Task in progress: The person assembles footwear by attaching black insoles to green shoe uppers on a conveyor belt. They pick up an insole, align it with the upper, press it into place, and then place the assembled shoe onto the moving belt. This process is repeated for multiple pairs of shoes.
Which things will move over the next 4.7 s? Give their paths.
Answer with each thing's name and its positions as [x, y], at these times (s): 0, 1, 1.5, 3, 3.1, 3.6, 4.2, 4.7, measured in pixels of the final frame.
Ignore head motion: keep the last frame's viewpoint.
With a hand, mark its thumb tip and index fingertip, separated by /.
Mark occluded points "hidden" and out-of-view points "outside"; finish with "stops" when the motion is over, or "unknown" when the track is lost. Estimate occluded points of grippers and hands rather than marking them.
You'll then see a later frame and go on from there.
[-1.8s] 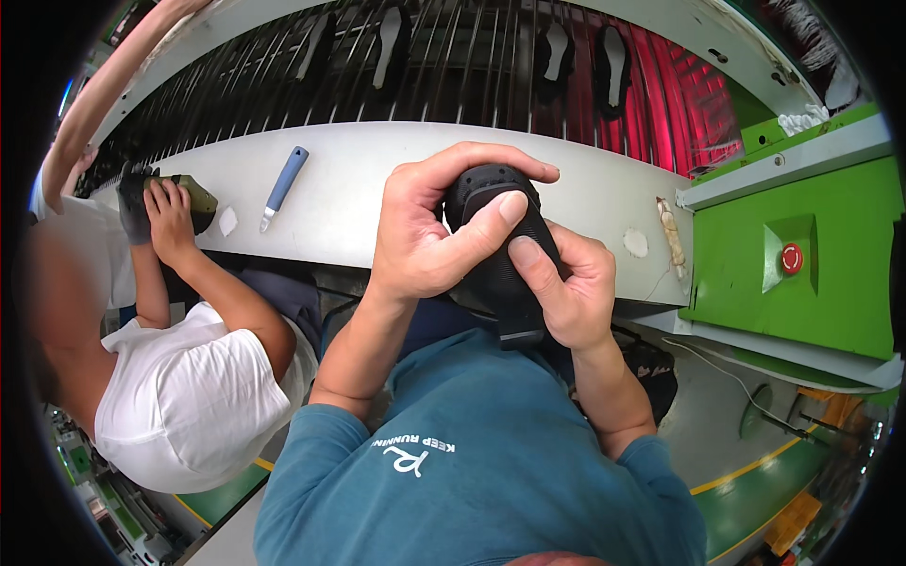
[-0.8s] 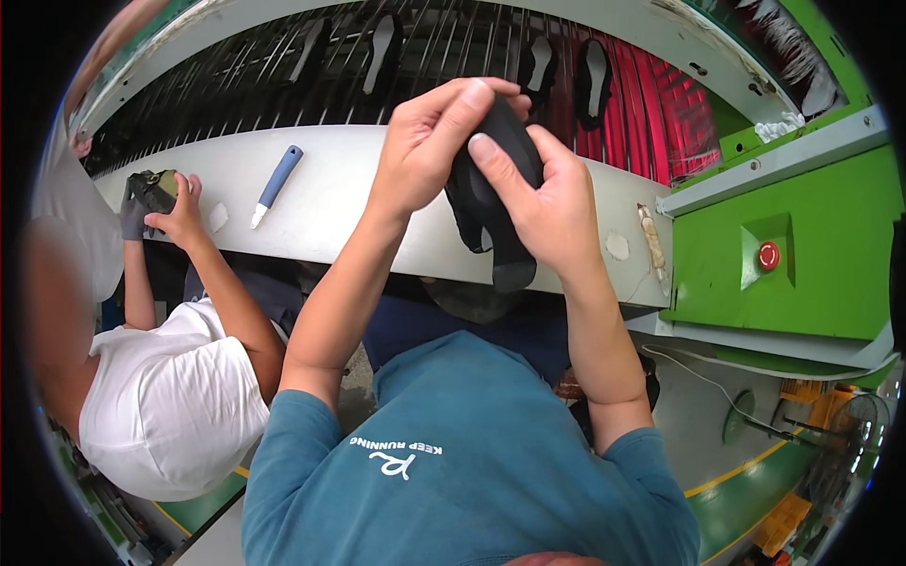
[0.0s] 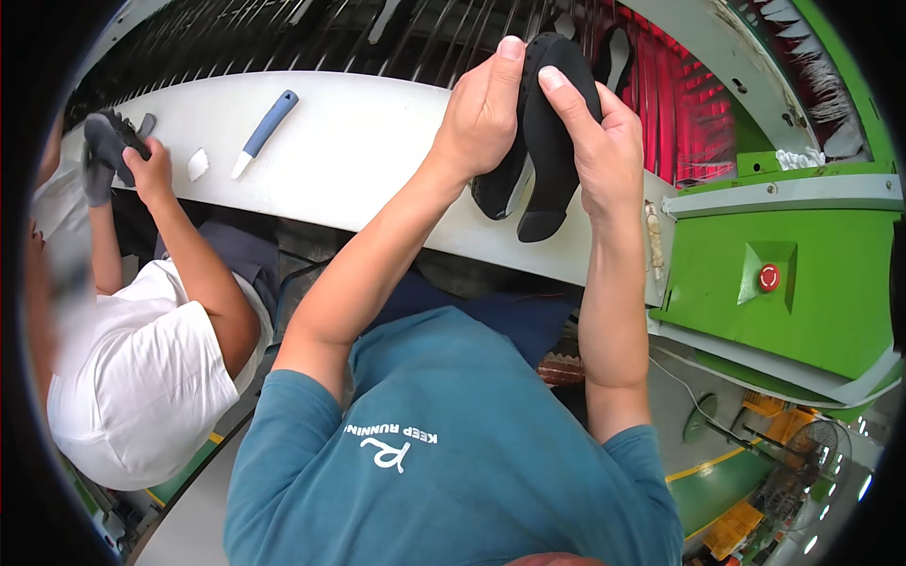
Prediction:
black and green shoe with black sole: [538, 134] [458, 192] [429, 207] [455, 186] [429, 172] [492, 157] [518, 157] [492, 125]
left hand: [505, 38]/[538, 82] [415, 176]/[458, 129] [415, 199]/[424, 153] [467, 147]/[476, 128] [358, 136]/[384, 126] [480, 117]/[450, 79] [548, 143]/[532, 77] [437, 40]/[483, 49]
right hand: [546, 74]/[538, 91] [478, 199]/[494, 193] [446, 204]/[464, 202] [493, 211]/[500, 205] [507, 221]/[502, 184] [495, 175]/[534, 143] [547, 177]/[565, 188] [477, 146]/[534, 100]

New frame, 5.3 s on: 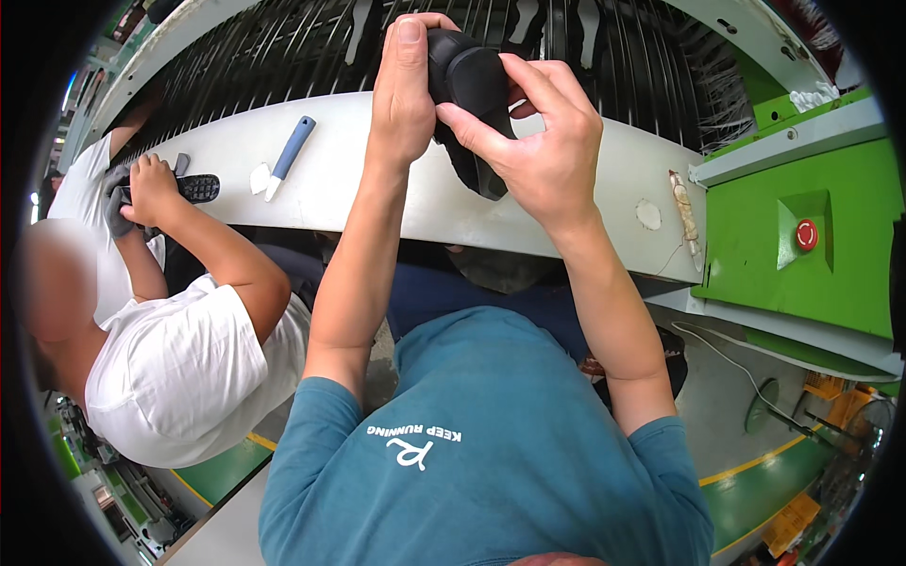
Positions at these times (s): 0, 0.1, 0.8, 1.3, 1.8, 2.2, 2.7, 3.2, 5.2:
black and green shoe with black sole: [470, 102] [469, 103] [448, 138] [440, 161] [428, 170] [452, 198] [448, 181] [456, 168] [473, 176]
left hand: [401, 29]/[450, 29] [402, 29]/[449, 29] [461, 122]/[420, 62] [455, 170]/[406, 92] [408, 166]/[386, 132] [421, 206]/[403, 175] [409, 197]/[398, 174] [410, 190]/[413, 165] [451, 178]/[431, 154]
right hand: [450, 118]/[497, 63] [450, 118]/[498, 63] [461, 158]/[479, 103] [462, 158]/[472, 142] [425, 161]/[433, 148] [435, 206]/[446, 193] [462, 209]/[466, 187] [489, 204]/[506, 192] [492, 188]/[513, 159]

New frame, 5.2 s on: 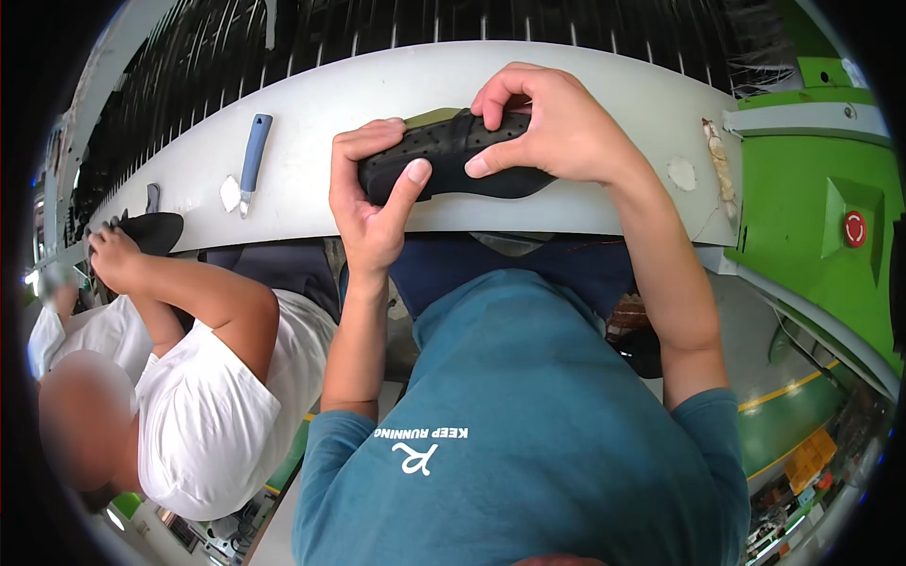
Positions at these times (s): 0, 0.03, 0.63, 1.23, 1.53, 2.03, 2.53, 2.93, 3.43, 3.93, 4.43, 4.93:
black and green shoe with black sole: [453, 156] [452, 154] [491, 141] [504, 148] [507, 144] [384, 160] [469, 154] [464, 147] [460, 142] [485, 127] [505, 122] [515, 108]
left hand: [426, 165]/[395, 141] [426, 166]/[395, 143] [506, 165]/[493, 97] [516, 178]/[513, 115] [510, 174]/[508, 116] [456, 186]/[353, 120] [454, 191]/[436, 146] [456, 174]/[432, 134] [448, 163]/[432, 146] [484, 151]/[472, 97] [482, 142]/[479, 106] [509, 136]/[479, 76]
right hand: [480, 165]/[501, 123] [478, 165]/[500, 121] [518, 130]/[526, 101] [533, 157]/[539, 115] [552, 151]/[552, 106] [379, 238]/[266, 140] [505, 175]/[532, 152] [483, 170]/[511, 147] [476, 157]/[512, 141] [503, 141]/[535, 121] [511, 142]/[547, 102] [550, 135]/[566, 95]

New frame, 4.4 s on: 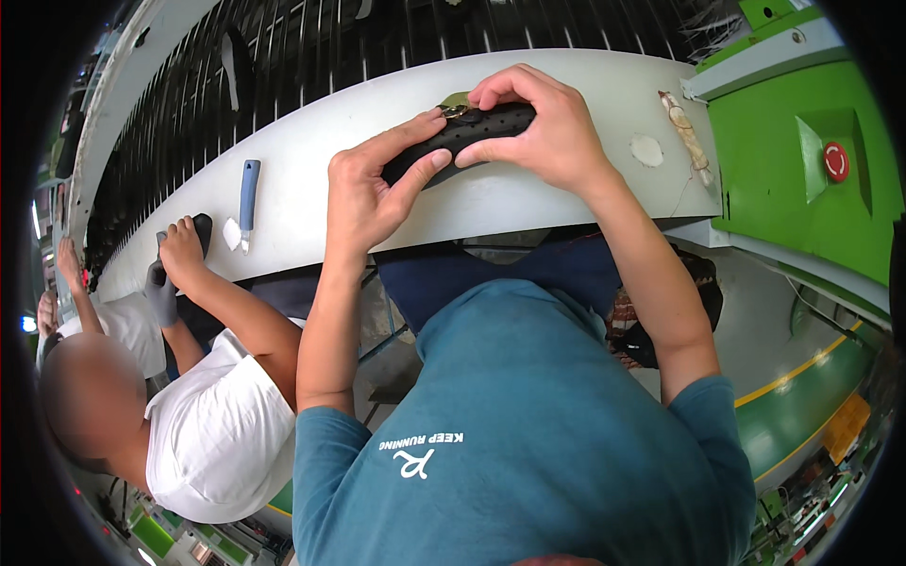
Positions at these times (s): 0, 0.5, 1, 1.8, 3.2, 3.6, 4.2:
black and green shoe with black sole: [460, 134] [474, 119] [438, 126] [451, 134] [465, 101] stops
left hand: [442, 157]/[435, 124] [466, 147]/[434, 97] [459, 147]/[435, 93] [446, 154]/[451, 93] [440, 99]/[438, 90] [434, 99]/[431, 88] [425, 113]/[419, 104]
right hand: [469, 152]/[495, 109] [502, 139]/[507, 99] [484, 140]/[472, 109] [484, 152]/[477, 149] [472, 96]/[482, 68] [497, 103]/[496, 62] [477, 95]/[472, 46]

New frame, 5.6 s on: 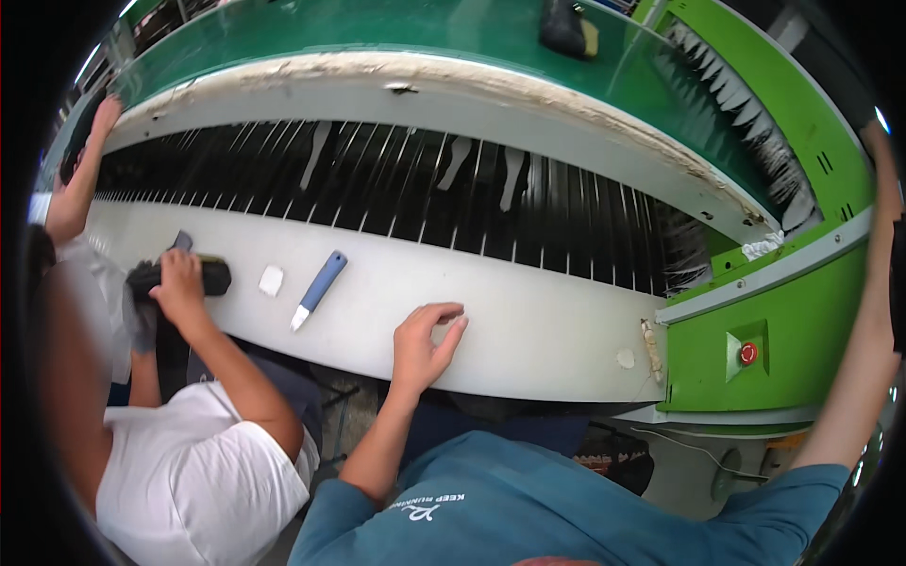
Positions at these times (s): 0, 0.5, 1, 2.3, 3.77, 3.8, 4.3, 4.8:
black and green clog shoe: [319, 154] [319, 154] [319, 154] [310, 160] [269, 279] stops
black and green clog shoe: [456, 164] [456, 164] [456, 164] [450, 179] [381, 278] stops
black and green clog shoe: [514, 180] [514, 180] [514, 180] [514, 180] [490, 176] [494, 174] [492, 167] [377, 199]
left hand: [465, 323]/[462, 312] [462, 318]/[458, 310] [485, 298]/[479, 199] [321, 180]/[290, 159] [351, 365]/[346, 359] [357, 369]/[353, 362] [395, 401]/[395, 393] [415, 410]/[416, 402]

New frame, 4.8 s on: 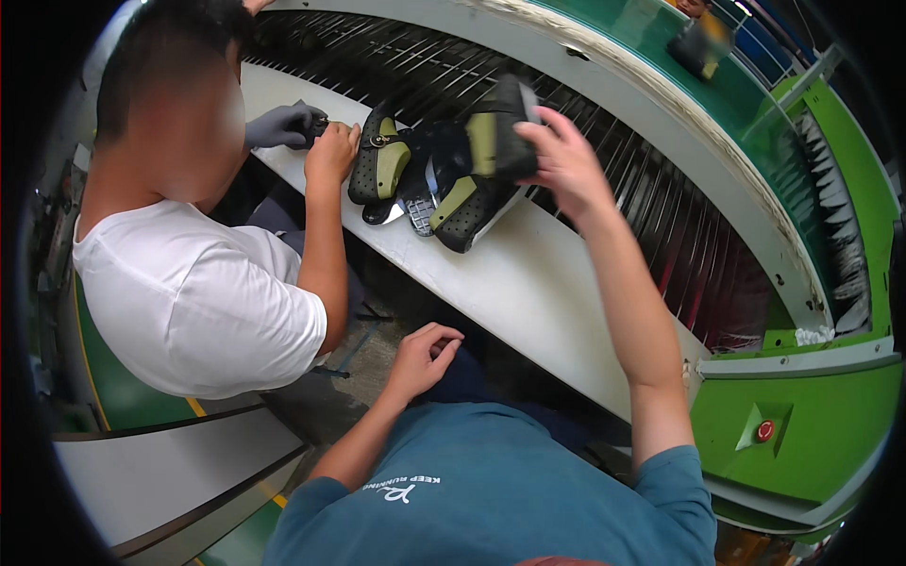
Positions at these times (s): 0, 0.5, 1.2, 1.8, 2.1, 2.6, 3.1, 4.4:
black and green clog shoe: [504, 130] [404, 188] stops
left hand: [451, 343]/[455, 337] [427, 335]/[422, 322] [578, 319]/[593, 302] [377, 410]/[377, 406] [385, 419]/[384, 418] [402, 416]/[391, 412] [432, 403]/[428, 386] [635, 222]/[624, 213]
right hand: [520, 125]/[527, 115] [441, 159]/[456, 141] [550, 230]/[548, 222] [565, 229]/[562, 222] [572, 231]/[569, 224] [579, 230]/[572, 228] [576, 232]/[570, 227] [639, 228]/[625, 219]

